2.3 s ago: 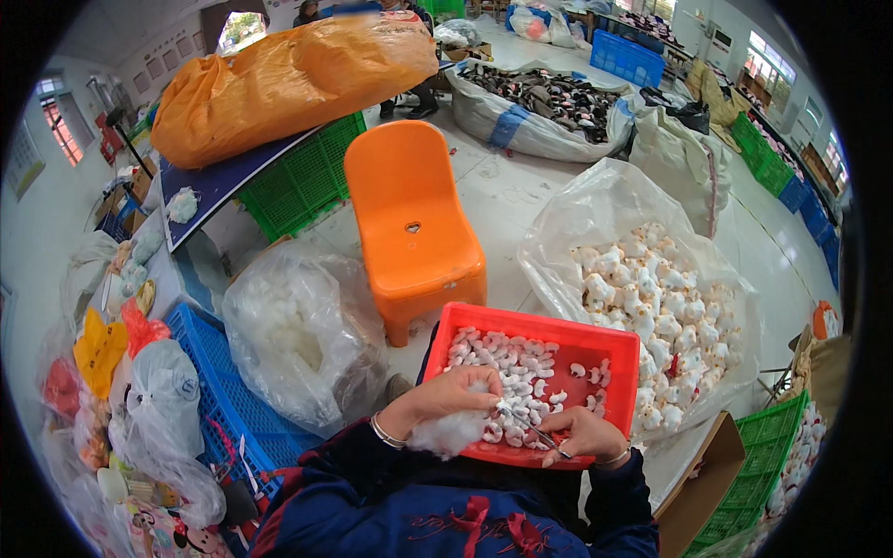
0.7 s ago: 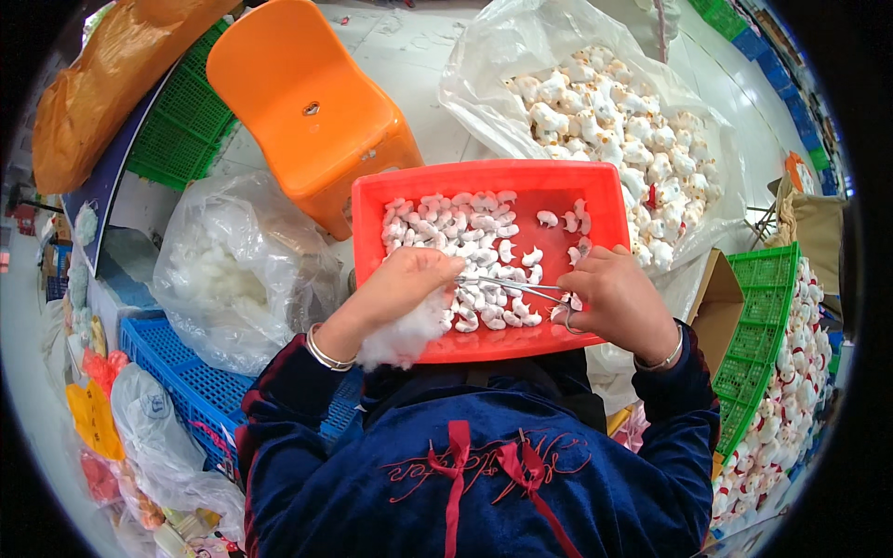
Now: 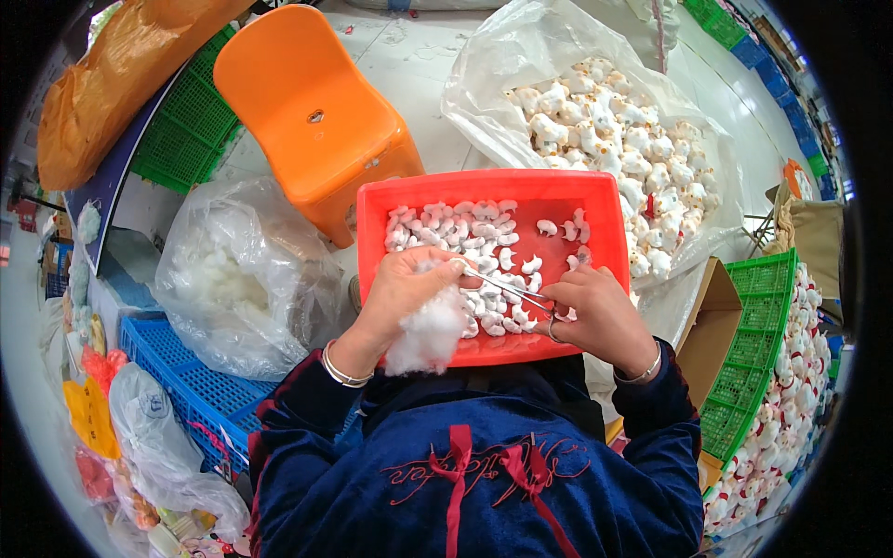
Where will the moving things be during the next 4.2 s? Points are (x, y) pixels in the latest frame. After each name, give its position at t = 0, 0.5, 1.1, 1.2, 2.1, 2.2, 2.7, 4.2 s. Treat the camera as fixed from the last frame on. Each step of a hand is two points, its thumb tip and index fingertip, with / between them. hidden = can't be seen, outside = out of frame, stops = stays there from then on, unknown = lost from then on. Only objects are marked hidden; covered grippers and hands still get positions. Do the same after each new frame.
metal forceps: (511, 289) (510, 291) (504, 294) (504, 294) (508, 306) (510, 311) (516, 323) (538, 322)
large wad of white stuffing: (428, 332) (430, 332) (434, 334) (433, 334) (427, 341) (421, 344) (412, 355) (432, 339)
small white fabric piece: (462, 266) (463, 265) (461, 265) (460, 267) (462, 286) (463, 290) (470, 309) (491, 302)
left hand: (457, 268)/(466, 268) (457, 261)/(468, 266) (452, 261)/(463, 265) (453, 263)/(463, 267) (456, 278)/(465, 279) (452, 283)/(466, 283) (454, 304)/(467, 304) (488, 303)/(485, 302)
right hand: (546, 328)/(548, 304) (544, 329)/(543, 303) (520, 334)/(530, 312) (520, 329)/(530, 307) (519, 353)/(521, 321) (523, 361)/(520, 321) (531, 376)/(515, 326) (546, 364)/(566, 350)

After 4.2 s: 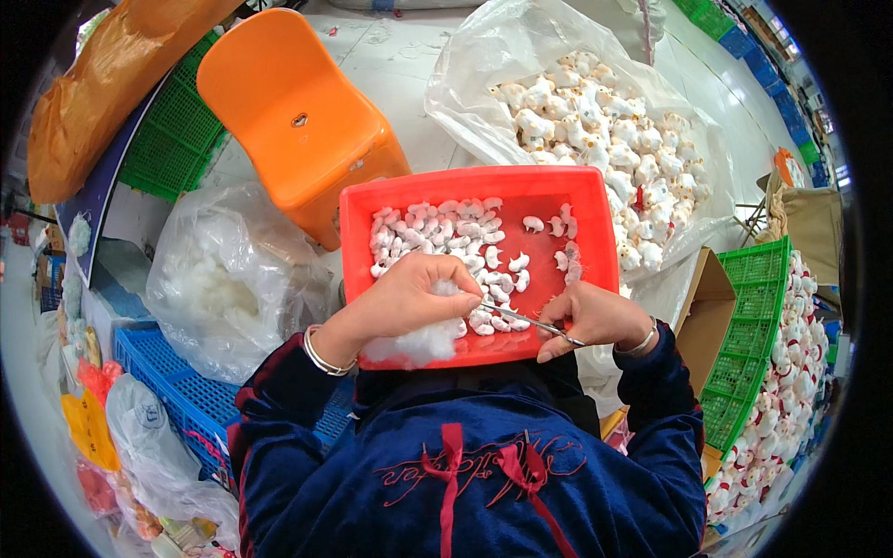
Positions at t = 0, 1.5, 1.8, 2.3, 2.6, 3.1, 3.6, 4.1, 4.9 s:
metal forceps: (526, 319) (539, 307) (530, 309) (524, 318) (530, 295) (484, 312) (476, 300) (547, 270) (507, 281)
large wad of white stuffing: (419, 340) (406, 329) (419, 333) (439, 343) (427, 332) (440, 304) (435, 320) (417, 321) (418, 333)
small white fabric piece: (477, 301) (476, 277) (471, 278) (462, 276) (443, 255) (415, 232) (431, 234) (428, 240) (437, 253)
small tuft of white stuffing: hidden hidden hidden hidden hidden hidden hidden (503, 231) (464, 264)
left hand: (474, 302)/(471, 301) (450, 282)/(461, 262) (463, 279)/(474, 264) (465, 276)/(466, 273) (442, 258)/(447, 258) (411, 234)/(419, 221) (423, 235)/(431, 227) (421, 241)/(427, 240) (446, 263)/(445, 261)
right hand: (536, 361)/(556, 347) (552, 352)/(573, 339) (543, 356)/(565, 341) (536, 368)/(548, 354) (531, 354)/(530, 315) (485, 348)/(496, 323) (509, 335)/(500, 281) (550, 320)/(548, 279) (541, 322)/(533, 272)

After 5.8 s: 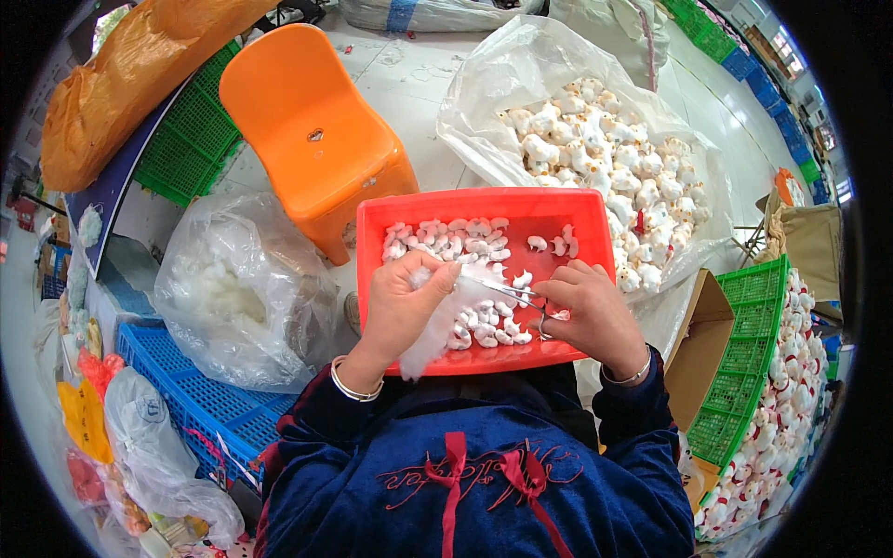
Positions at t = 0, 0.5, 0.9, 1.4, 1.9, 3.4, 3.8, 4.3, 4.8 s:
left hand: (453, 269)/(450, 280) (465, 283)/(466, 278) (456, 284)/(454, 281) (457, 280)/(461, 275) (444, 275)/(444, 273) (446, 279)/(447, 275) (446, 281)/(449, 276) (448, 283)/(452, 276) (443, 270)/(444, 270)
right hand: (544, 324)/(539, 298) (539, 335)/(532, 307) (543, 333)/(536, 296) (551, 324)/(543, 297) (550, 335)/(547, 271) (545, 317)/(539, 278) (540, 333)/(534, 293) (537, 334)/(533, 301) (539, 314)/(536, 276)

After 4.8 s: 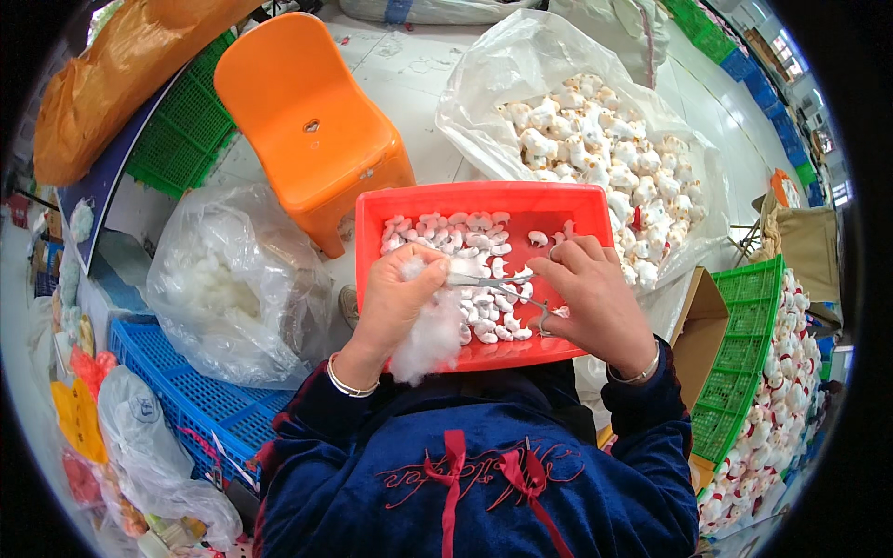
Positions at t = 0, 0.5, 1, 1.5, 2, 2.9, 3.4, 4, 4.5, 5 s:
metal forceps: (497, 283) (499, 282) (501, 287) (496, 280) (496, 286) (500, 274) (484, 284) (463, 309) (465, 275) (462, 267)
large wad of white stuffing: (430, 338) (422, 333) (436, 338) (431, 337) (430, 343) (421, 338) (424, 334) (431, 306) (424, 311) (422, 313)
small white fabric piece: (442, 268) (429, 260) (456, 269) (445, 263) (440, 265) (426, 261) (437, 264) (437, 250) (428, 239) (421, 238)
small tuft of white stuffing: (462, 271) (449, 270) (466, 276) (455, 269) (452, 271) (431, 266) (442, 267) hidden hidden hidden
left hand: (445, 264)/(445, 265) (434, 262)/(436, 261) (452, 270)/(453, 269) (441, 263)/(444, 266) (438, 262)/(441, 264) (418, 259)/(427, 258) (429, 260)/(435, 257) (438, 258)/(434, 247) (425, 254)/(428, 242) (421, 253)/(421, 253)
right hand: (541, 310)/(539, 272) (533, 325)/(531, 277) (531, 322)/(523, 290) (541, 314)/(535, 281) (526, 335)/(528, 273) (522, 334)/(521, 285) (516, 327)/(510, 283) (458, 351)/(467, 365) (476, 321)/(486, 287) (490, 318)/(497, 272)

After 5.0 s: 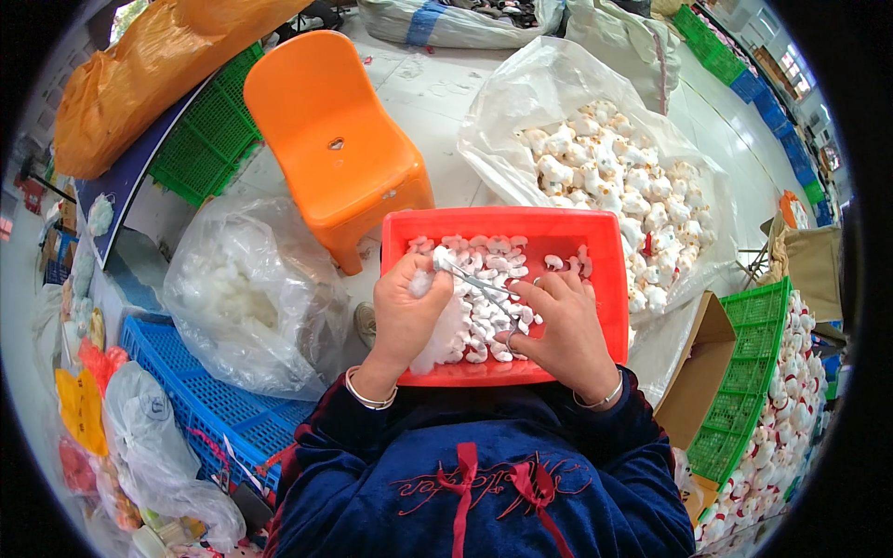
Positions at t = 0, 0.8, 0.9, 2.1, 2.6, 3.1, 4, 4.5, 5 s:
metal forceps: (483, 287) (482, 292) (481, 292) (503, 301) (499, 292) (510, 314) (542, 301) (558, 294) (567, 273)
large wad of white stuffing: (442, 329) (447, 335) (447, 335) (434, 341) (434, 342) (437, 350) (421, 336) (442, 351) (450, 349)
small white fabric piece: (442, 258) (438, 258) (438, 258) (459, 283) (457, 277) (470, 301) (537, 265) stops
left hand: (444, 272)/(444, 273) (444, 271)/(450, 264) (443, 272)/(450, 263) (458, 286)/(465, 279) (451, 277)/(461, 269) (467, 298)/(472, 297) (442, 288)/(448, 280) (485, 307)/(486, 295) (477, 296)/(478, 291)
right hand: (507, 336)/(515, 292) (504, 341)/(510, 297) (503, 343)/(509, 299) (531, 338)/(532, 306) (537, 334)/(536, 297) (553, 346)/(550, 315) (622, 298)/(625, 295) (601, 326)/(600, 306) (591, 325)/(599, 293)

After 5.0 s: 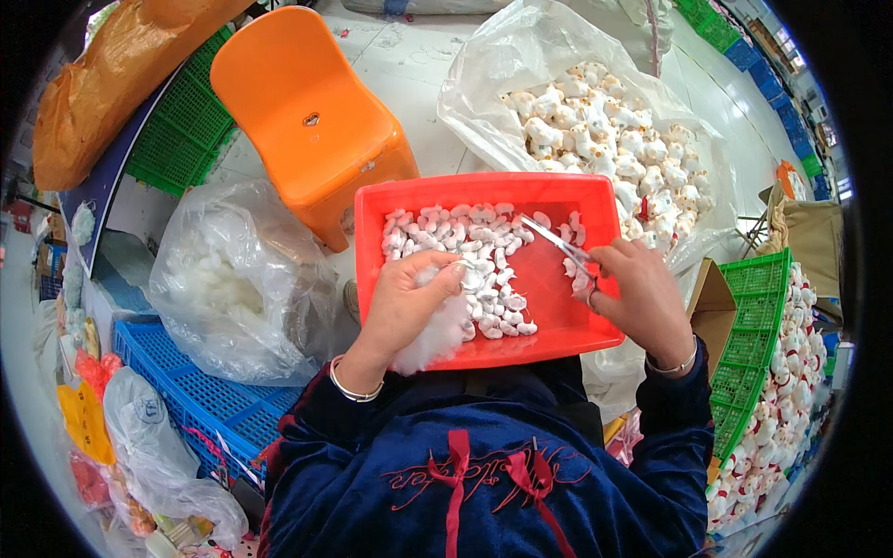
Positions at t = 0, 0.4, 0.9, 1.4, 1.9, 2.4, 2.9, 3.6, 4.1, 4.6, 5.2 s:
metal forceps: (558, 243) (508, 290) (503, 289) (507, 288) (504, 292) (506, 311) (509, 314) (514, 321) (530, 303) (535, 309) (526, 302)
large wad of white stuffing: (434, 329) (433, 335) (436, 332) (441, 334) (435, 334) (423, 347) (417, 350) (430, 355) (412, 335) (395, 333) (418, 339)
small white fabric piece: (460, 266) (455, 267) (453, 266) (468, 276) (463, 273) (458, 294) (460, 302) (484, 317) (471, 283) (482, 291) (470, 294)
left hand: (461, 271)/(462, 265) (452, 267)/(458, 265) (449, 265)/(456, 266) (464, 275)/(469, 270) (457, 272)/(465, 269) (446, 287)/(459, 286) (446, 298)/(450, 294) (479, 322)/(488, 312) (463, 289)/(469, 256) (425, 285)/(427, 289) (461, 281)/(458, 289)
right hand: (587, 299)/(594, 265) (550, 327)/(544, 297) (547, 329)/(542, 300) (531, 335)/(535, 280) (541, 326)/(529, 300) (533, 360)/(524, 311) (536, 369)/(519, 313) (530, 363)/(527, 326) (559, 349)/(558, 318) (566, 349)/(573, 321) (575, 329)/(570, 300)

